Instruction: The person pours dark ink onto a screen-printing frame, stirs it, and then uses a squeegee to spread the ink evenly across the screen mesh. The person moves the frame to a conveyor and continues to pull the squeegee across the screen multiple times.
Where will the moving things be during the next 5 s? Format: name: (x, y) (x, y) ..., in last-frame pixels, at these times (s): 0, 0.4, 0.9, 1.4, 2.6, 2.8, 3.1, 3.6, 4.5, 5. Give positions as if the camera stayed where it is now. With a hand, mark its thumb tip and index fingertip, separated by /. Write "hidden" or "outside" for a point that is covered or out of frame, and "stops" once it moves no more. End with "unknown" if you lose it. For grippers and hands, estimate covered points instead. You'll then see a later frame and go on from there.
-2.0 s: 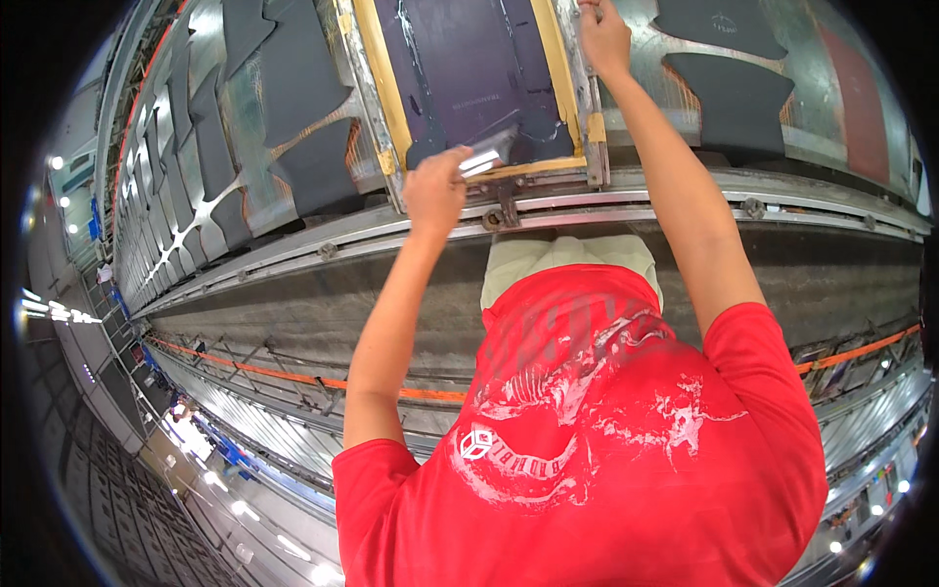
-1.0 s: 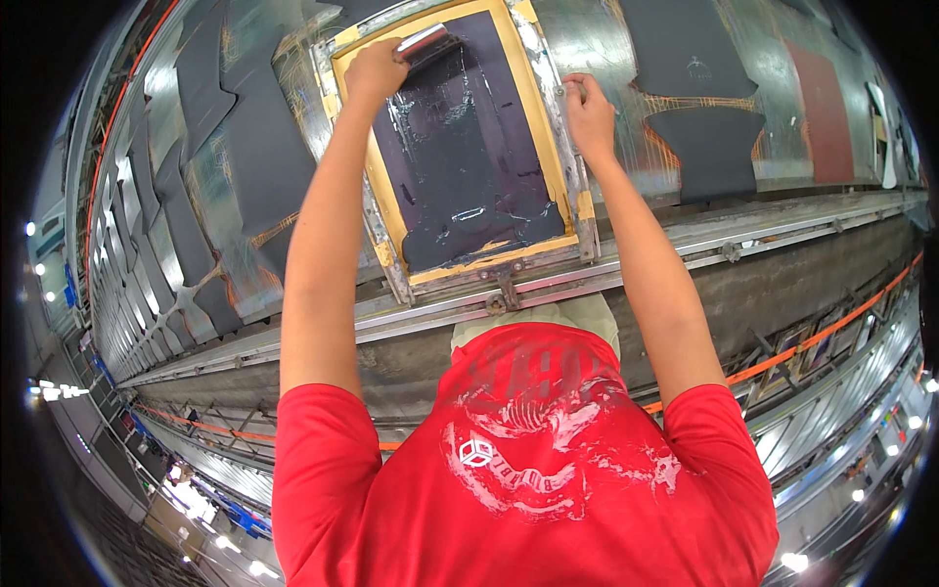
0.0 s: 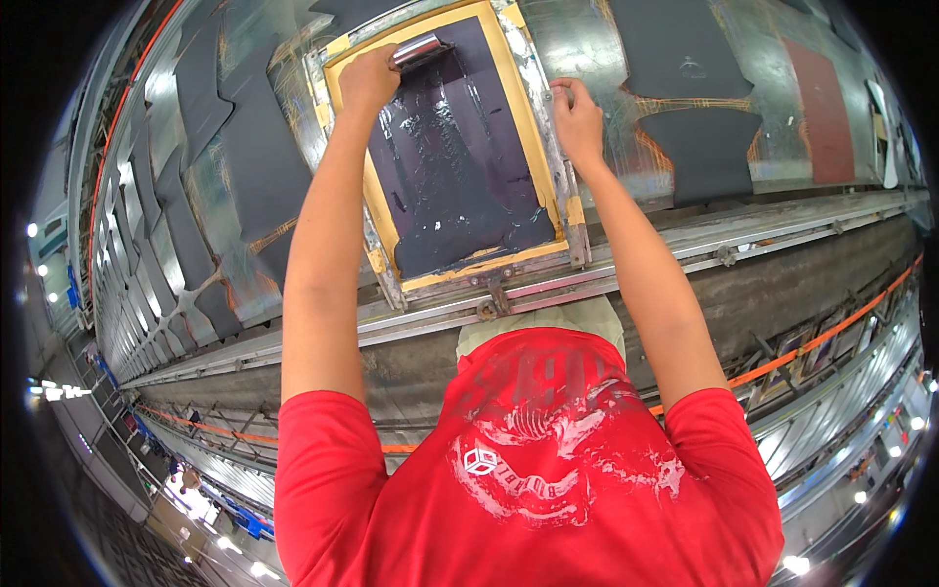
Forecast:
metal squeegee: (417, 56) (425, 75) (461, 220) (415, 49) (470, 249) (417, 263) (341, 290) (317, 264) (293, 201) (283, 196)
screen-printing frame with yellow tape: (453, 147) (452, 146) (445, 142) (449, 145) (440, 136) (374, 156) (302, 204) stops
left hand: (390, 68)/(395, 61) (402, 95)/(406, 84) (439, 222)/(452, 206) (389, 57)/(396, 45) (461, 265)/(465, 243) (415, 282)/(413, 260) (341, 305)/(337, 288) (310, 279)/(309, 260) (283, 214)/(287, 200) (272, 207)/(277, 197)
right hand: (558, 88)/(556, 85) (557, 89)/(555, 85) (558, 84)/(554, 80) (559, 88)/(557, 86) (556, 63)/(553, 59) (487, 80)/(484, 77) (381, 138)/(382, 133) (354, 145)/(358, 139) (358, 152)/(364, 147) (360, 152)/(366, 147)

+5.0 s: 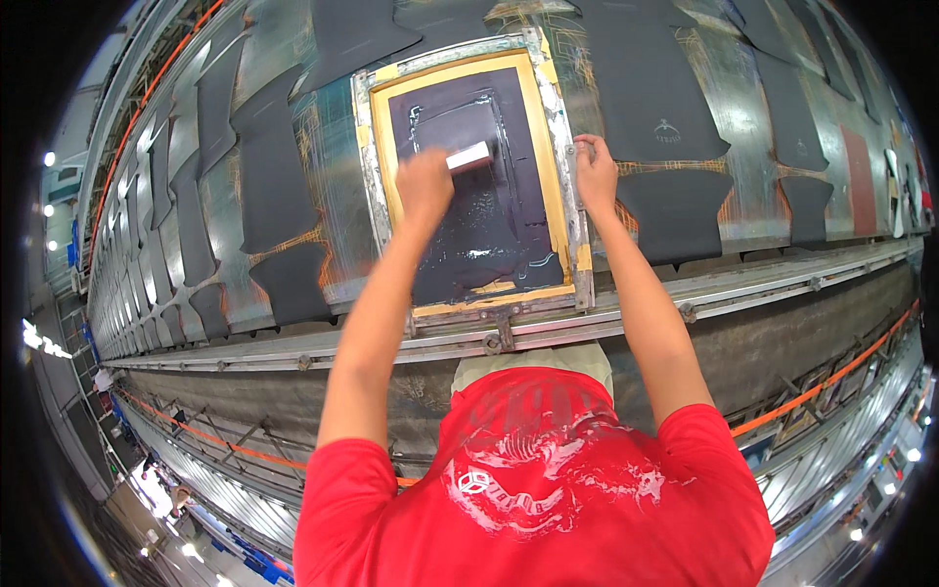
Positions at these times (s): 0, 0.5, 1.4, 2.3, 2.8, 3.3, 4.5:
metal squeegee: (459, 160) (460, 116) (440, 294) (310, 287) (280, 189) (307, 286) (285, 185)
screen-printing frame with yellow tape: (471, 182) (472, 186) (400, 186) (302, 234) stops
left hand: (439, 168)/(450, 159) (439, 124)/(446, 113) (431, 310)/(436, 289) (301, 298)/(305, 281) (269, 202)/(274, 190) (296, 290)/(300, 279) (273, 194)/(279, 184)
right hand: (582, 142)/(579, 140) (581, 145)/(579, 141) (512, 127)/(511, 123) (360, 182)/(364, 177) (361, 194)/(366, 190) stops

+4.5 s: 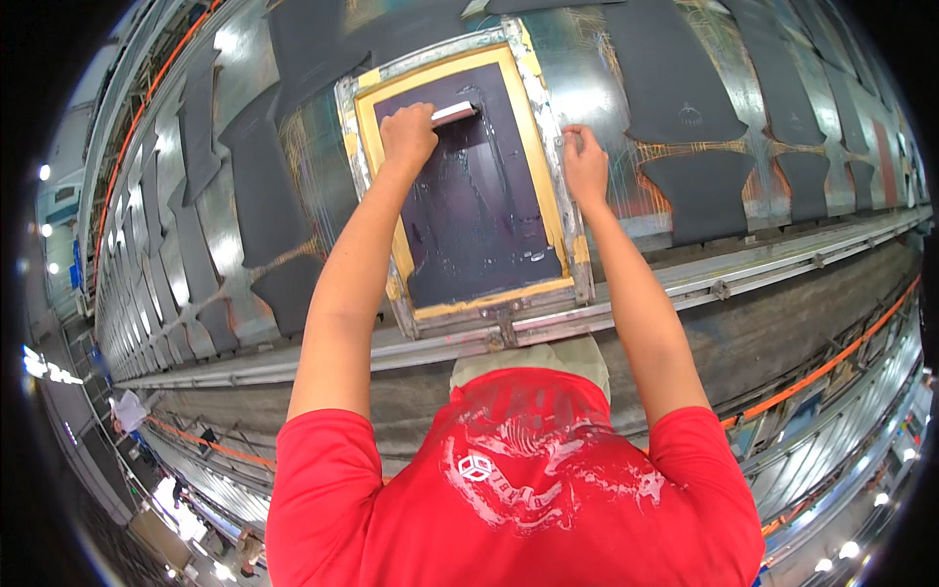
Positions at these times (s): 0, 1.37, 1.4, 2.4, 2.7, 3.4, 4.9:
metal squeegee: (445, 116) (471, 289) (470, 285) (421, 75) (459, 227) (420, 76) (312, 323)
screen-printing frame with yellow tape: (464, 179) (443, 183) (442, 180) (447, 185) (445, 181) (448, 181) (280, 241)
left hand: (426, 125)/(434, 114) (461, 307)/(461, 284) (459, 304)/(458, 282) (401, 94)/(403, 83) (439, 233)/(450, 220) (396, 94)/(404, 85) (305, 337)/(304, 318)
right hand: (572, 134)/(570, 131) (582, 129)/(577, 127) (583, 129)/(578, 126) (576, 130)/(573, 127) (575, 124)/(572, 119) (574, 127)/(572, 123) (355, 171)/(358, 163)

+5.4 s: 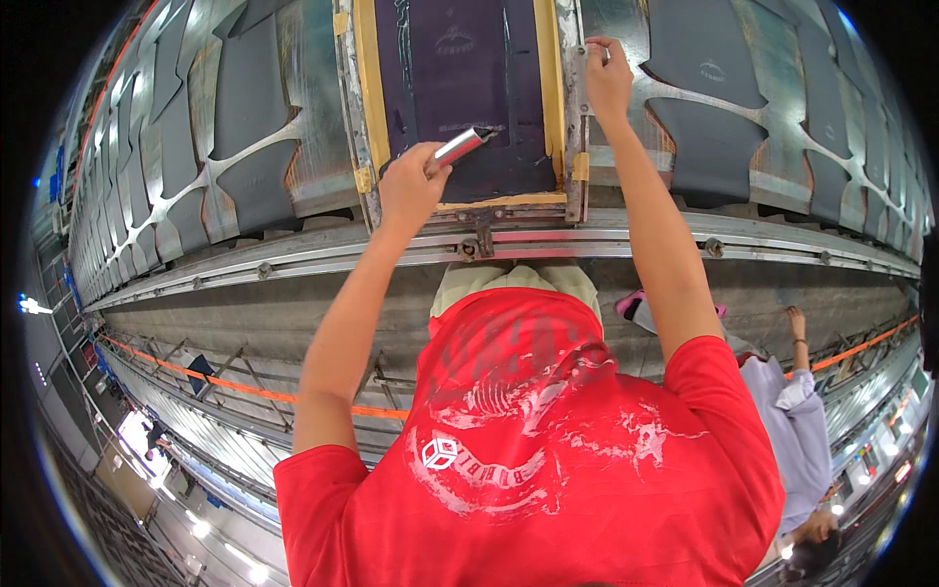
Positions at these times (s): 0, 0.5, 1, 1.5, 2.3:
metal squeegee: (459, 147) (464, 155) (461, 3) (462, 181) (458, 15)
left hand: (449, 170)/(445, 151) (449, 161)/(457, 145) (435, 15)/(440, 2) (447, 178)/(462, 166) (434, 25)/(441, 14)

